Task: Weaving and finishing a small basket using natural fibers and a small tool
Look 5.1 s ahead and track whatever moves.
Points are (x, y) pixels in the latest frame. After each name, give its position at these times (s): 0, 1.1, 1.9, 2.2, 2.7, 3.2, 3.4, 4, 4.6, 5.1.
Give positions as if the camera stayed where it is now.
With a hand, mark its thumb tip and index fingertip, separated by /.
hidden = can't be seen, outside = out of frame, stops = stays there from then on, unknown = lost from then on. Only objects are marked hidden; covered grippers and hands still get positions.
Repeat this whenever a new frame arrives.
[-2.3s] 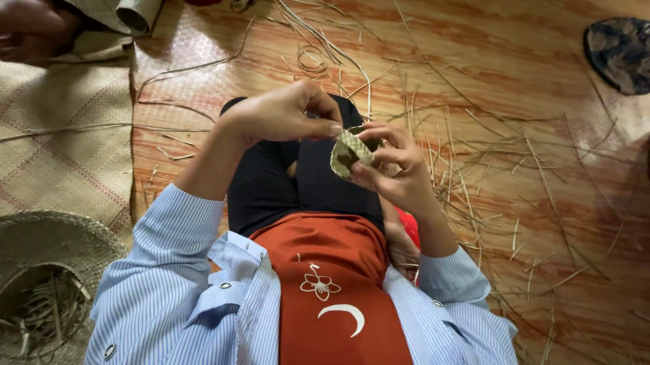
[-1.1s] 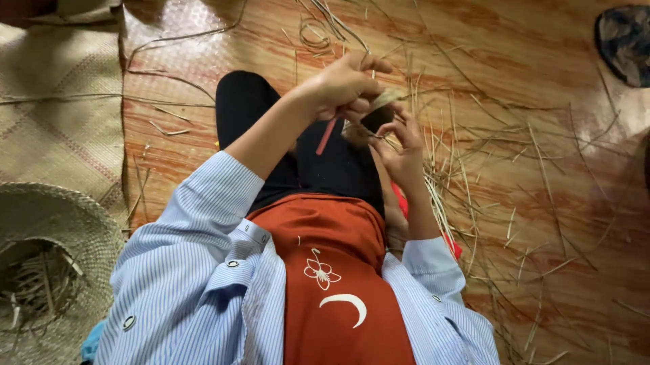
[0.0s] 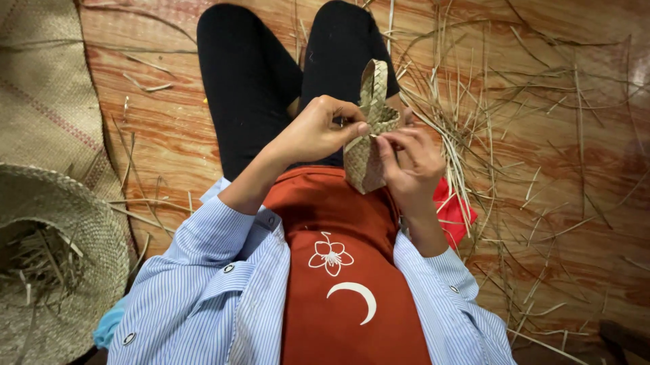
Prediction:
small woven basket with handle: (370, 142) (371, 139) (376, 138) (380, 130) (378, 138) (373, 145) (373, 144) (379, 141) stops
left hand: (368, 128)/(368, 132) (366, 123)/(364, 134) (370, 126)/(374, 130) (375, 138)/(377, 130) (370, 123)/(373, 126) (372, 141)/(360, 140) (367, 141)/(359, 141) (363, 110)/(369, 102) (386, 137)/(387, 108) (376, 119)/(382, 114)
right hand: (378, 137)/(384, 135) (378, 143)/(379, 138) (382, 142)/(387, 144) (385, 142)/(390, 141) (405, 141)/(408, 140) (368, 141)/(384, 117) (366, 153)/(383, 120) (396, 127)/(399, 129) (400, 116)/(401, 107) (400, 115)/(401, 113)

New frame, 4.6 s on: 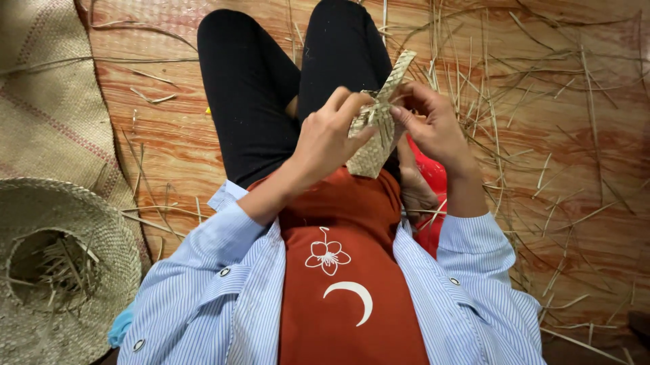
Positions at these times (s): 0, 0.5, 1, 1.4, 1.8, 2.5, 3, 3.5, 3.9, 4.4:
small woven basket with handle: (375, 132) (370, 133) (367, 126) (367, 127) (366, 126) (367, 126) (361, 124) (368, 124) (359, 114) (364, 124)
small pink-handled tool: hidden hidden hidden (279, 138) (277, 129) (278, 120) (286, 110) (295, 101) (284, 116) (296, 137)
left hand: (374, 130)/(373, 102) (364, 113)/(369, 108) (350, 120)/(345, 121) (339, 119)/(348, 118) (337, 111)/(347, 114) (344, 109)/(346, 119) (352, 108)/(359, 107) (353, 105)/(362, 105) (343, 100)/(345, 100) (347, 116)/(350, 114)
right hand: (387, 109)/(388, 100) (389, 108)/(388, 106) (382, 106)/(395, 98) (378, 106)/(395, 86) (375, 107)/(394, 85) (377, 108)/(395, 88) (379, 109)/(397, 93) (399, 113)/(393, 105) (365, 96)/(368, 93) (378, 109)/(379, 107)

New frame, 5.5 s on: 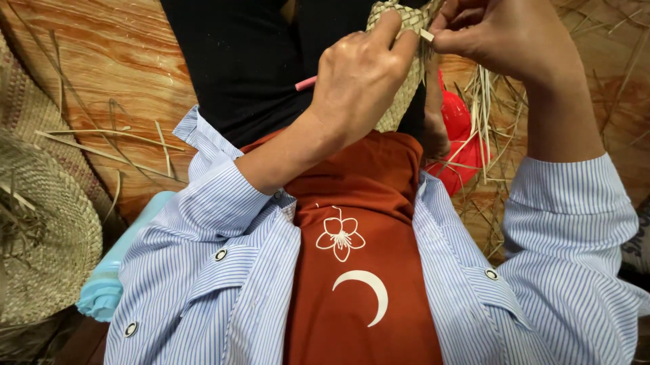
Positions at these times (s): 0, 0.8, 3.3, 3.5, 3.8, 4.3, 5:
small woven basket with handle: (406, 71) (400, 77) (371, 79) (375, 74) (377, 80) (380, 86) (381, 86)
small pink-handled tool: (308, 83) (297, 71) hidden hidden hidden hidden hidden

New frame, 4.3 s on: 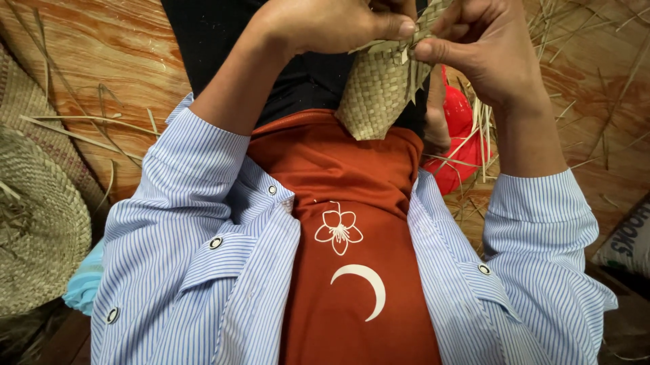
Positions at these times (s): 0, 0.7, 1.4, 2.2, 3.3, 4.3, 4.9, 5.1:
small woven basket with handle: (383, 79) (384, 79) (388, 80) (404, 65) (445, 73) (436, 79) stops
small pink-handled tool: hidden hidden hidden hidden (333, 96) (306, 109) (300, 88) (303, 74)
right hand: (413, 51)/(430, 42) (409, 54)/(438, 51) (405, 53)/(444, 51) (435, 42)/(462, 49) (464, 68)/(478, 64) (467, 63)/(459, 62) (456, 60)/(494, 78) (462, 62)/(512, 81)

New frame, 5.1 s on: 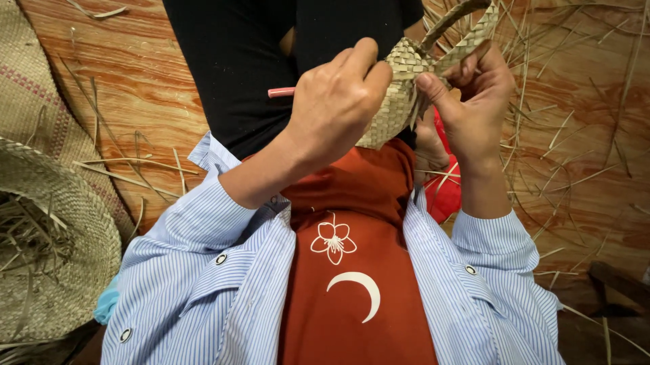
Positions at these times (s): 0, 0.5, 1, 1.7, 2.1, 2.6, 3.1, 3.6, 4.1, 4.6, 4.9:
small woven basket with handle: (398, 89) (393, 94) (397, 92) (387, 101) (370, 92) (371, 95) (374, 92) (382, 93) stops
small pink-handled tool: (283, 92) (280, 90) (284, 103) (301, 71) (279, 43) (285, 84) hidden hidden hidden hidden hidden
left hand: (379, 77)/(370, 84) (382, 80)/(369, 50) (371, 69)/(392, 42) (404, 76)/(383, 56) (387, 53)/(386, 52) (379, 67)/(377, 67) (381, 64)/(389, 64) (387, 65)/(394, 66) stops
right hand: (419, 72)/(464, 81) (419, 72)/(465, 77) (414, 71)/(458, 75) (419, 68)/(447, 68) (401, 78)/(422, 61) (403, 60)/(405, 60) (407, 64)/(406, 59) (417, 68)/(413, 64) (407, 79)/(416, 73) (419, 66)/(430, 61) (411, 85)/(423, 82)

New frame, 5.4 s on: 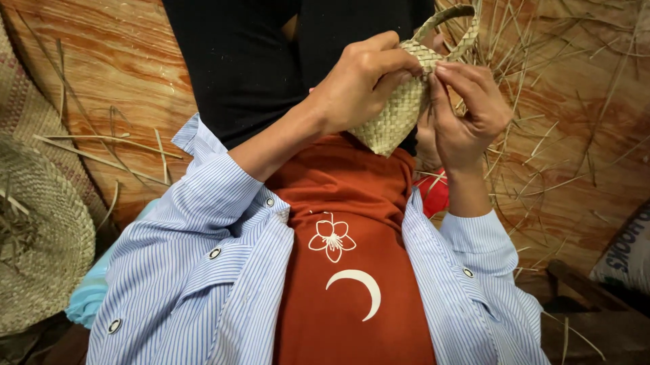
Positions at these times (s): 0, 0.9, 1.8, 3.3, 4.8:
small woven basket with handle: (398, 99) (400, 98) (395, 100) (379, 100) (386, 106)
left hand: (409, 69)/(419, 71) (408, 69)/(419, 71) (406, 73)/(421, 76) (397, 50)/(398, 48) (412, 76)/(414, 74)
right hand: (432, 73)/(437, 68) (446, 75)/(437, 72) (437, 86)/(431, 80) (401, 63)/(395, 70) (421, 85)/(441, 95)

